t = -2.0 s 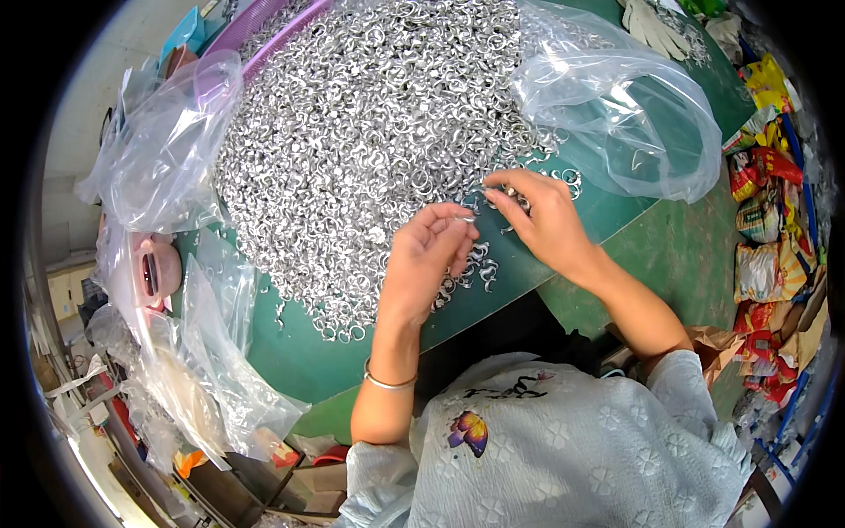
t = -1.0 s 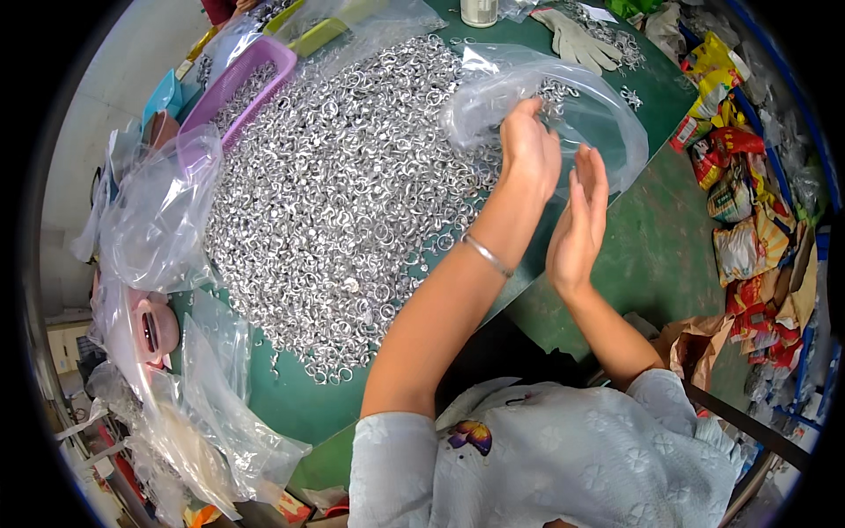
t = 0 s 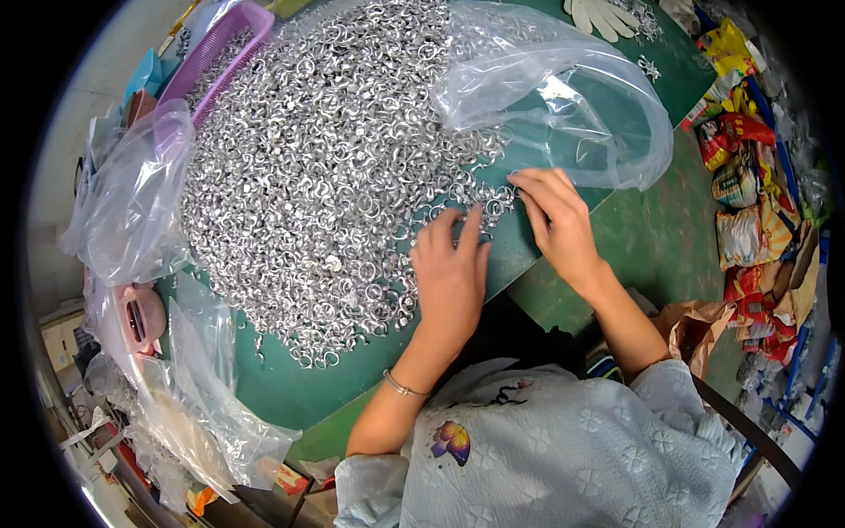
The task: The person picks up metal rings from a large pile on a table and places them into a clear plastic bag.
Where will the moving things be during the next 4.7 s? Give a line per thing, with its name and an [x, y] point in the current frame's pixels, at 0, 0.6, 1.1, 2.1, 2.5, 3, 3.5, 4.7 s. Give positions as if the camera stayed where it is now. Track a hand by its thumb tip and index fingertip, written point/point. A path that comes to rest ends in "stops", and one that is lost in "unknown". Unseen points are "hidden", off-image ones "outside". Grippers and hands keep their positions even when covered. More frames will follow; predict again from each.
left hand: [478, 245]/[474, 211] [463, 257]/[462, 229] [443, 288]/[432, 263] [440, 270]/[437, 258] [420, 268]/[428, 247] [434, 298]/[459, 290] [457, 306]/[433, 296] [443, 283]/[434, 269]
right hand: [519, 206]/[509, 188] [509, 191]/[509, 182] [517, 200]/[515, 192] [477, 247]/[478, 235] [469, 266]/[466, 256] [464, 329]/[465, 323] [461, 276]/[453, 260] [442, 250]/[438, 242]

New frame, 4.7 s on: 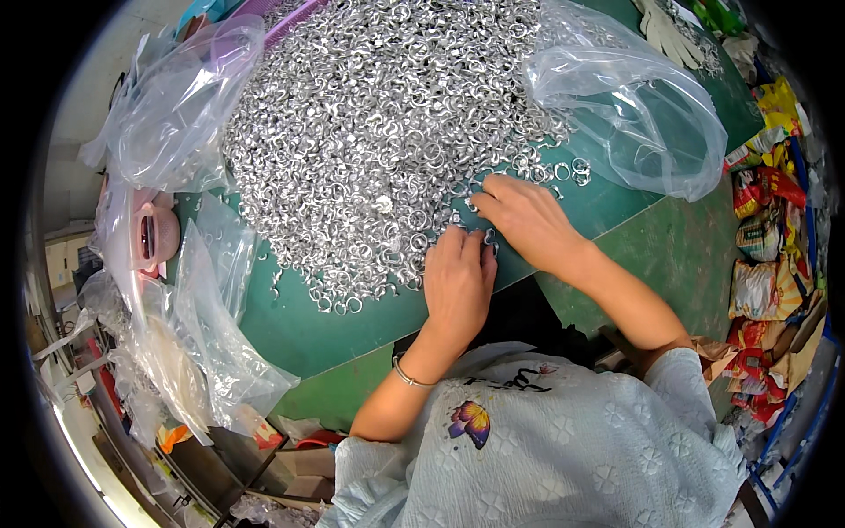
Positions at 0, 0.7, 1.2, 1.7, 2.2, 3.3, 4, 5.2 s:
left hand: [486, 251]/[482, 235] [440, 282]/[447, 284] [451, 279]/[437, 258] [466, 256]/[449, 234] [432, 279]/[414, 252] [419, 290]/[409, 287] [414, 272]/[403, 251] [449, 271]/[446, 248]
right hand: [493, 218]/[491, 208] [474, 259]/[471, 233] [494, 234]/[486, 225] [482, 206]/[481, 208] [446, 244]/[446, 242] [451, 249]/[452, 234] [416, 225]/[414, 215] [470, 209]/[457, 205]

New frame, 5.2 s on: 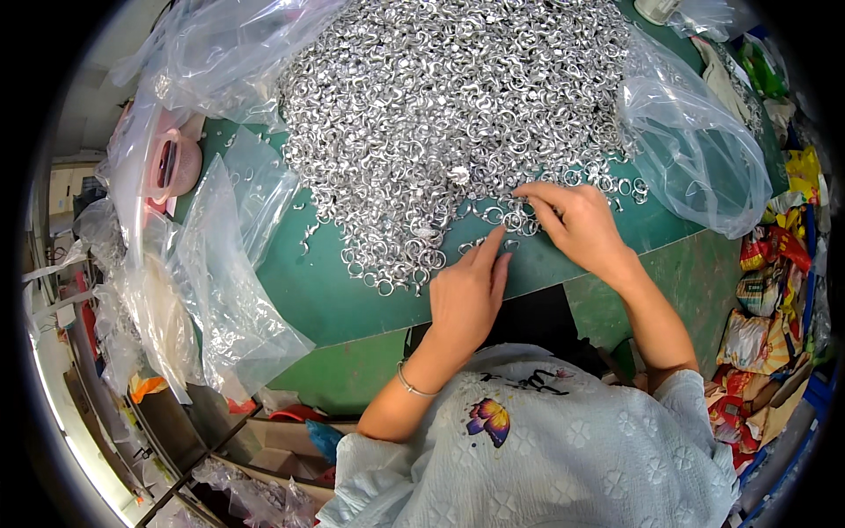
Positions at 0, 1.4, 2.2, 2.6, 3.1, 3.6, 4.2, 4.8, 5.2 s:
handful of silver metal rings: hidden [405, 313] [423, 296] [419, 287] hidden hidden hidden hidden hidden
small silver metal ring piece: hidden hidden [533, 194] [784, 203] [737, 159] hidden hidden hidden hidden
left hand: [504, 258]/[505, 234] [426, 287]/[418, 278] [436, 277]/[433, 270] [434, 274]/[435, 267] outside outside [431, 277]/[416, 259] [441, 194]/[425, 159] [446, 238]/[443, 215]
right hand: [537, 201]/[524, 195] [482, 234]/[468, 210] [540, 191]/[519, 197] [780, 205]/[770, 198] [742, 160]/[737, 164] [753, 157]/[754, 142] [469, 212]/[456, 173] [472, 211]/[454, 170] [526, 233]/[516, 215]

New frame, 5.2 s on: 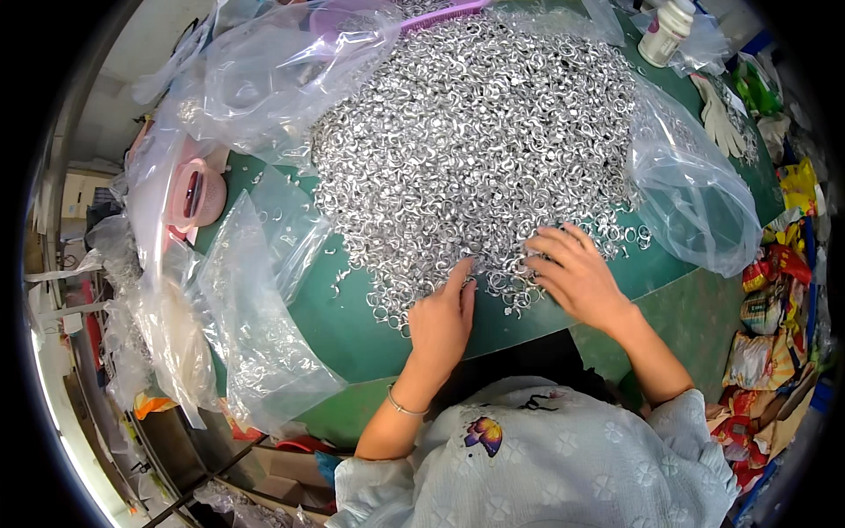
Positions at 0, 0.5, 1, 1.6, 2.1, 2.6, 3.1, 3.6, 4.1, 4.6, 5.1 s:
handful of silver metal rings: hidden hidden hidden [500, 291] [488, 299] [457, 295] [491, 289] [485, 306] [480, 322] [456, 325] [477, 336]
left hand: [469, 285]/[466, 264] [475, 281]/[471, 261] [480, 286]/[476, 272] [509, 283]/[504, 280] [497, 289]/[496, 282] [475, 274]/[472, 265] [506, 277]/[503, 269] [476, 283]/[489, 300] [497, 308]/[491, 299] [472, 309]/[464, 305] [497, 317]/[491, 297]
right hand: [542, 280]/[533, 264] [531, 243]/[530, 225] [591, 225]/[594, 221] [602, 236]/[602, 230] [590, 242]/[592, 232] [545, 272]/[545, 257] [562, 256]/[562, 244] [548, 279]/[547, 265] [540, 301]/[541, 283] [553, 286]/[556, 279] [572, 264]/[554, 260]

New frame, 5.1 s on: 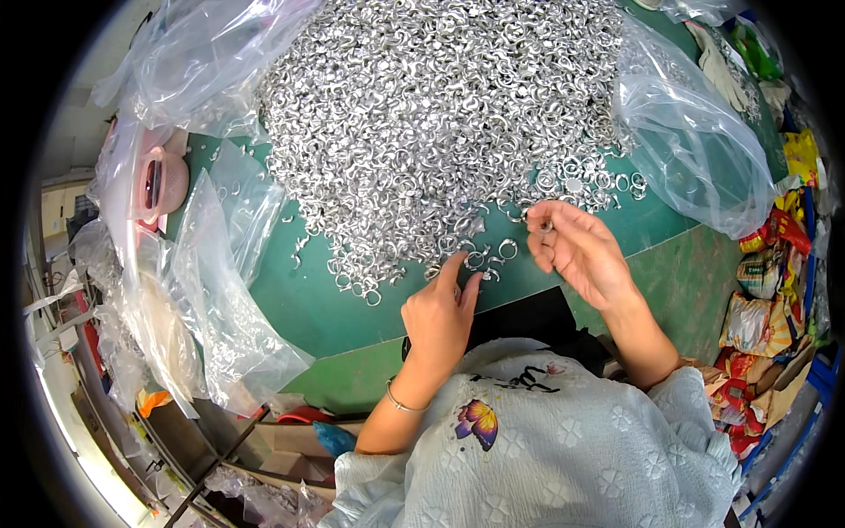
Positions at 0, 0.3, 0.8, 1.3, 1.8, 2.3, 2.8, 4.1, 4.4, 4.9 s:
handful of silver metal rings: [450, 300] [465, 307] [495, 291] [496, 284] [588, 230] [713, 142] hidden hidden hidden hidden
small bunch of silver metal rings: hidden hidden hidden hidden hidden hidden hidden [425, 244] [447, 243] [413, 242]
small bunch of silver metal rings: hidden hidden hidden hidden hidden hidden hidden [540, 201] [571, 199] [553, 215]
left hand: [473, 277]/[465, 256] [469, 270]/[492, 267] [474, 251]/[518, 250] [478, 255]/[516, 241] [563, 259]/[563, 203] [488, 264]/[487, 240] [466, 275]/[465, 258] [438, 223]/[435, 203] [463, 250]/[462, 224] [428, 228]/[415, 211]
right hand: [555, 216]/[533, 212] [536, 237]/[513, 217] [536, 255]/[514, 235] [545, 242]/[518, 215] [586, 196]/[582, 196] [725, 135]/[709, 123] [540, 253]/[538, 230] [531, 199]/[544, 191] [570, 190]/[562, 190] [536, 224]/[540, 207]

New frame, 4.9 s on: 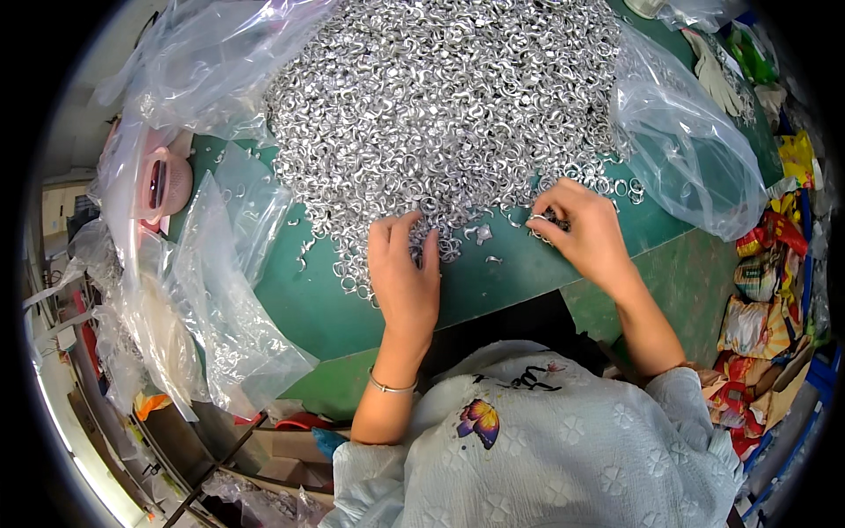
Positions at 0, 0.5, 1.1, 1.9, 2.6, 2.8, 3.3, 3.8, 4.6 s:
small bunch of silver metal rings: [417, 246] [424, 232] [438, 225] [479, 254] [485, 239] [490, 248] [479, 247] hidden hidden
small bunch of silver metal rings: [553, 219] [549, 157] [555, 164] [563, 175] [537, 210] [540, 222] [537, 217] [536, 229] [540, 243]
left hand: [432, 232]/[419, 215] [439, 217]/[432, 212] [438, 217]/[448, 220] [477, 223]/[480, 241] [522, 227]/[514, 219] [522, 228]/[515, 222] [517, 230]/[514, 223] [524, 244]/[521, 232] [516, 249]/[527, 233]
right hand: [537, 228]/[541, 211] [526, 153]/[535, 153] [576, 140]/[586, 152] [562, 162]/[555, 183] [545, 197]/[538, 214] [545, 198]/[536, 217] [548, 206]/[537, 221] [546, 229]/[542, 234] [545, 239]/[549, 255]

